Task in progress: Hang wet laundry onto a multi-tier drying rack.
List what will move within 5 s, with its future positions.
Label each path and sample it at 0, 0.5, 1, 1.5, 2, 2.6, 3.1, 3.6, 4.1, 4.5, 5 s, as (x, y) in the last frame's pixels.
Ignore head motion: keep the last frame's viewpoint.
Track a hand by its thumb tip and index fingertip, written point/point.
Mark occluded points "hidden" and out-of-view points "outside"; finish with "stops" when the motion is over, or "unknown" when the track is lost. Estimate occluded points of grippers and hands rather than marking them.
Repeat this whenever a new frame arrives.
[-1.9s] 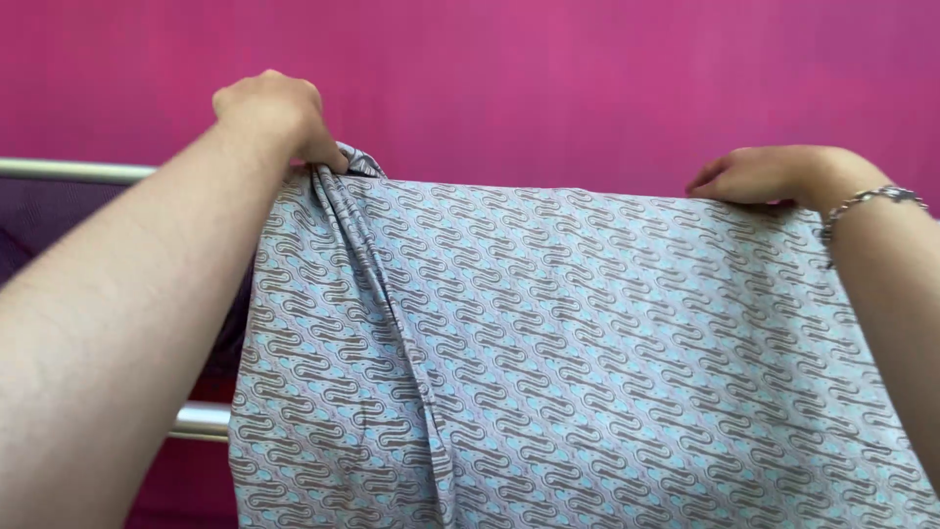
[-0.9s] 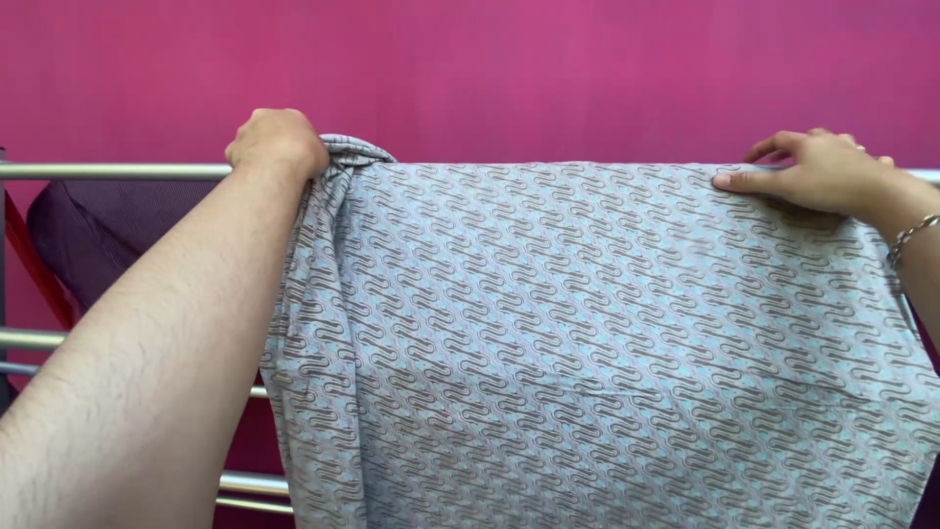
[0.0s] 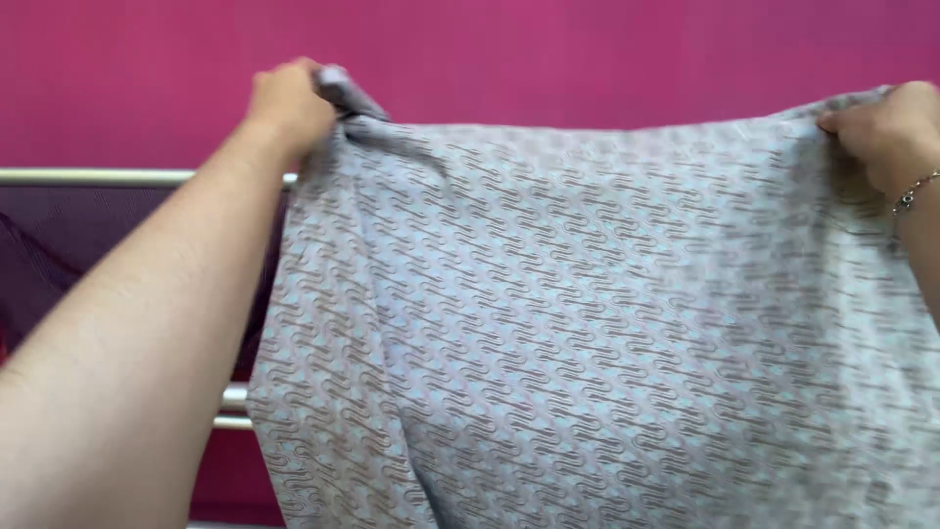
light blue patterned skirt: (602, 331) (603, 351) (573, 360) (550, 359) (565, 343) (598, 401) (599, 390) (629, 399) (605, 361) (565, 348) (554, 330)
left hand: (319, 101)/(311, 72) (352, 212)/(331, 144) (301, 180)/(275, 178) (276, 181)/(227, 173) (244, 164)/(223, 157) outside outside outside (527, 303)/(563, 302) (444, 339)/(449, 342) (413, 358)/(393, 362)
right hand: (821, 114)/(839, 124) (819, 149)/(817, 137) (803, 175)/(803, 176) (848, 224)/(851, 233) (827, 158)/(862, 163) outside outside outside outside (736, 317)/(725, 312) (654, 362)/(684, 337)

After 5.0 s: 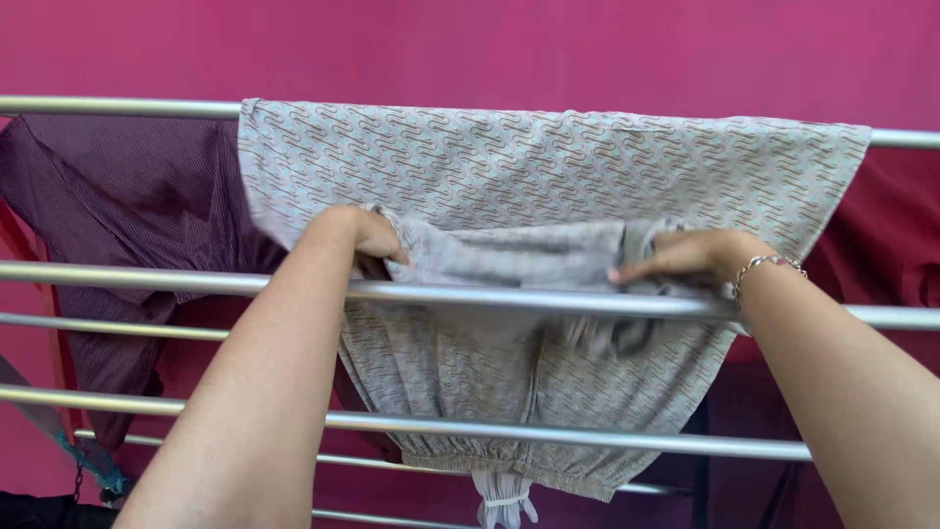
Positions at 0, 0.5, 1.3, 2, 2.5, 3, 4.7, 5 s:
light blue patterned skirt: (543, 257) (524, 264) (526, 283) (528, 290) (532, 304) (552, 283) (690, 195) (690, 195)
left hand: (414, 265)/(397, 271) (371, 251)/(363, 272) (331, 170)/(279, 173) (226, 107)/(223, 116) (243, 115)/(206, 126) (247, 109)/(234, 109) unknown
right hand: (623, 275)/(654, 260) (645, 245)/(652, 253) (782, 113)/(811, 110) (824, 141)/(848, 127) (883, 153)/(906, 155) (714, 88)/(712, 103) unknown

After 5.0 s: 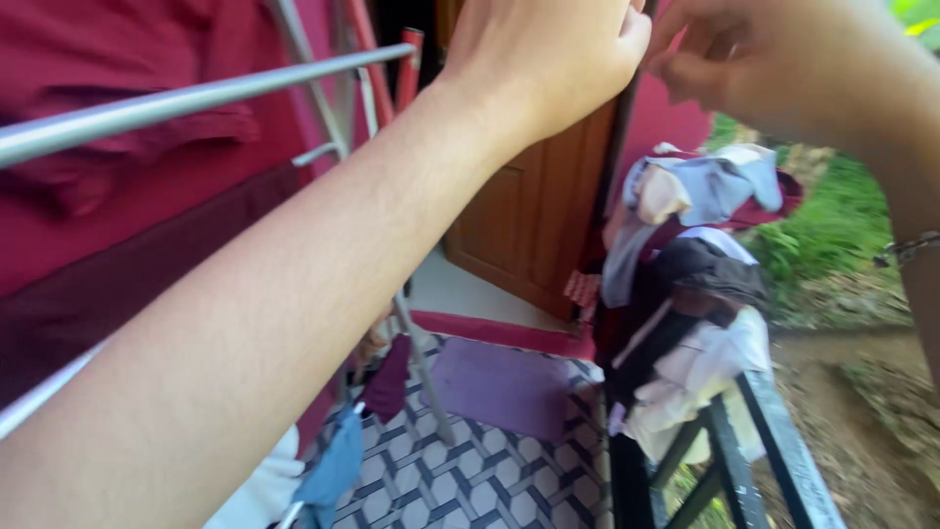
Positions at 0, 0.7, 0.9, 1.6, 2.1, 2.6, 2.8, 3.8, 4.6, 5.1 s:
dark brown leggings: (702, 279) (702, 279) (702, 279) (694, 233) (737, 178) (709, 183) (665, 194) (349, 375) outside hidden
right hand: (667, 57)/(662, 53) (687, 242)/(684, 238) (680, 309)/(686, 286) (716, 311)/(719, 301) (818, 90)/(814, 95) (750, 35)/(759, 9) (721, 32)/(730, 19) outside outside unknown

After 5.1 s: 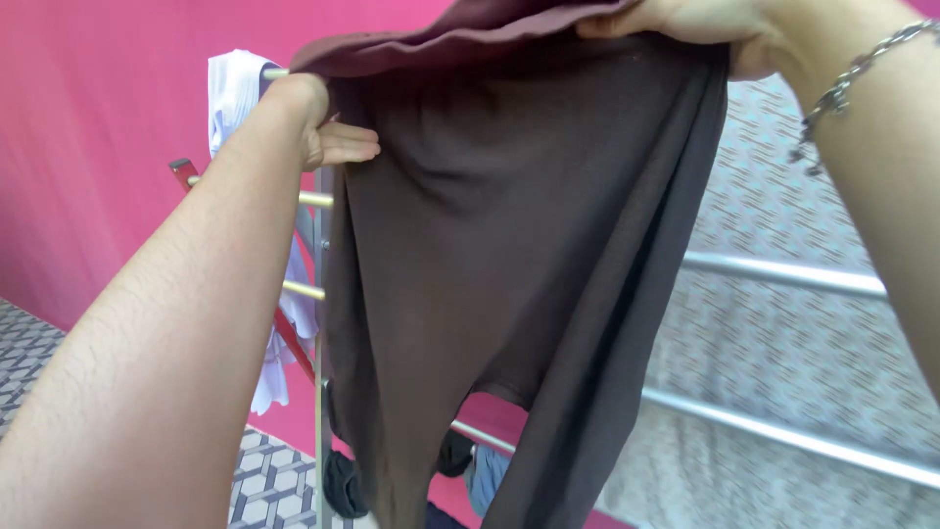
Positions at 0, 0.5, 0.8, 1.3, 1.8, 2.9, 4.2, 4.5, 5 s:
dark brown leggings: (514, 264) (529, 205) (557, 170) (589, 190) (570, 189) (588, 155) (562, 111) (524, 125) (629, 198)
left hand: (316, 91)/(342, 124) (337, 30)/outside (432, 72)/outside (470, 62)/(469, 67) (429, 57)/(427, 59) (423, 58)/(413, 63) (443, 70)/(426, 40) (568, 248)/(554, 212) (597, 340)/(599, 330)
right hand: (604, 32)/(609, 41) outside outside (812, 34)/(841, 30) (747, 54)/(823, 11) (798, 9)/outside outside (741, 159)/(746, 156) (578, 500)/(682, 482)

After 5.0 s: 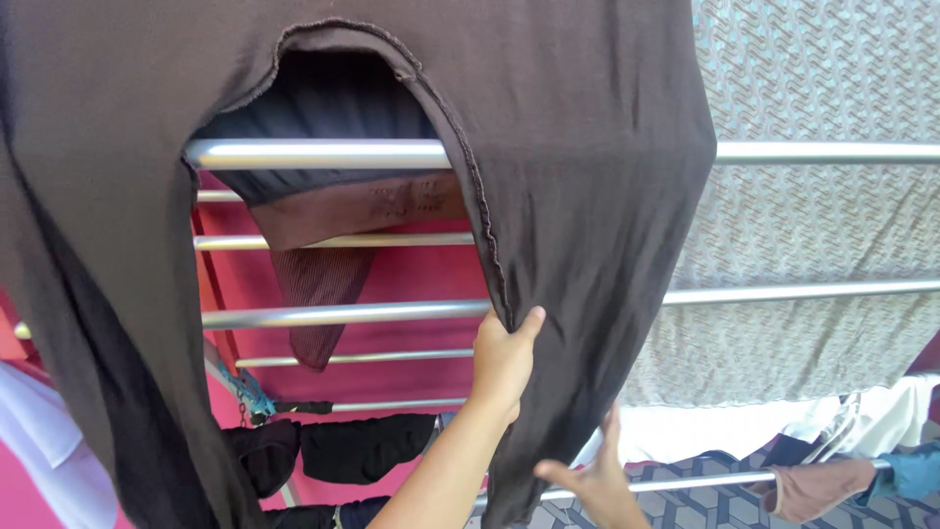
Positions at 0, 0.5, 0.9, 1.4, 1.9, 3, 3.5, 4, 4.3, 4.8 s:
dark brown leggings: (543, 118) (476, 100) (408, 57) (398, 19) (461, 32) outside outside outside outside (310, 33)
left hand: (545, 310)/(526, 290) (498, 313)/(471, 271) (445, 307)/(453, 183) (455, 200)/(445, 176) (470, 62)/(439, 83) (497, 134)/(501, 121) (535, 132)/(523, 109) (465, 129)/(465, 123) (457, 121)/(462, 114) (476, 118)/(468, 119)
right hand: (539, 467)/(612, 398) (556, 505)/(549, 477) (885, 192)/(825, 180) outside outside (593, 100)/(612, 77) (591, 85)/(612, 104) (590, 95)/(599, 122) (515, 95)/(528, 141) (498, 133)/(485, 128)

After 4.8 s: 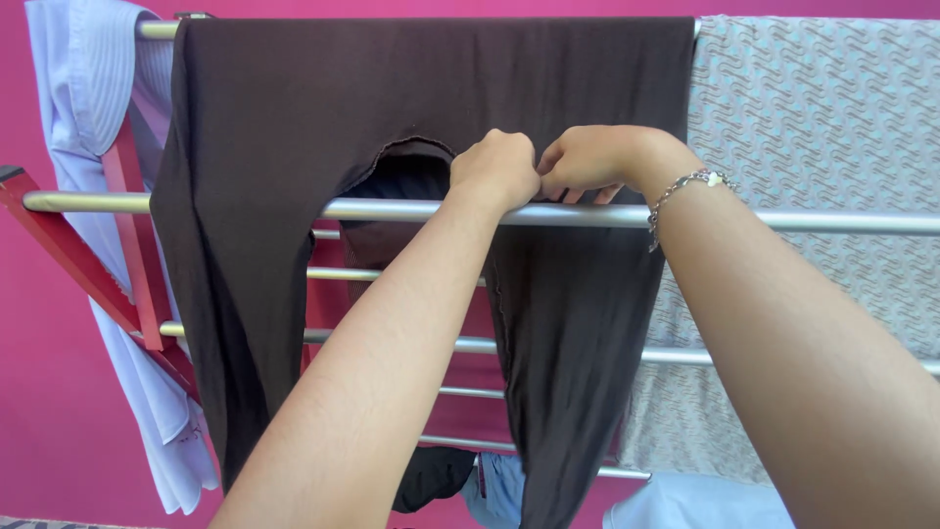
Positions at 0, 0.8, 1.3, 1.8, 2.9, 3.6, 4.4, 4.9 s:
dark brown leggings: (419, 125) (511, 130) (511, 130) (316, 321) (321, 375) (357, 275) (452, 200) (518, 198)
left hand: (530, 179)/(525, 179) (314, 142)/(305, 137) (279, 350)/(221, 331) (312, 463)/(268, 440) (316, 481)/(308, 476) (284, 321)/(270, 311) (316, 118)/(320, 127) (373, 242)/(337, 189)
right hand: (548, 190)/(539, 185) (345, 95)/(343, 108) (287, 289)/(277, 293) (343, 443)/(341, 444) (331, 488)/(337, 483) (306, 406)/(285, 359) (355, 333)/(363, 301) (404, 185)/(382, 174)

